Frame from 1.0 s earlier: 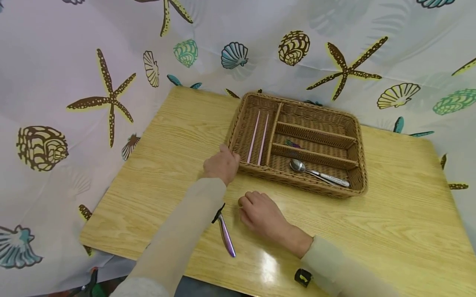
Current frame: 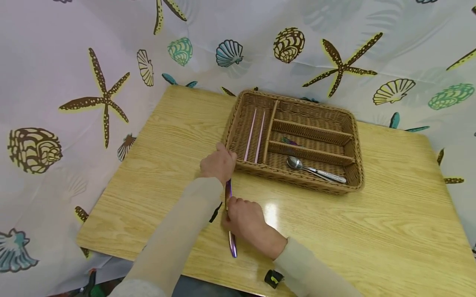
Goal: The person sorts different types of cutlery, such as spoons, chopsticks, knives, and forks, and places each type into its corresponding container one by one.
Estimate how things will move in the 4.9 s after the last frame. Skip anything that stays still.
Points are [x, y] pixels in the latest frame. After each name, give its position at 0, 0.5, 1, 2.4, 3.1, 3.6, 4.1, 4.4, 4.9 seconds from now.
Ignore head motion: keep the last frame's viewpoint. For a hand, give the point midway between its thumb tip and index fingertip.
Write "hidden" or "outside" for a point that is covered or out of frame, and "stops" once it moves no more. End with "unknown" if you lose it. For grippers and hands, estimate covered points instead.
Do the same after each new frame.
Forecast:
iridescent purple table knife: [230, 216] [241, 207] [257, 208] [309, 141] [317, 123] [314, 123] hidden hidden hidden
right hand: [233, 211] [250, 211] [268, 210] [315, 145] [318, 126] [315, 126] [311, 131] [309, 131] [318, 133]

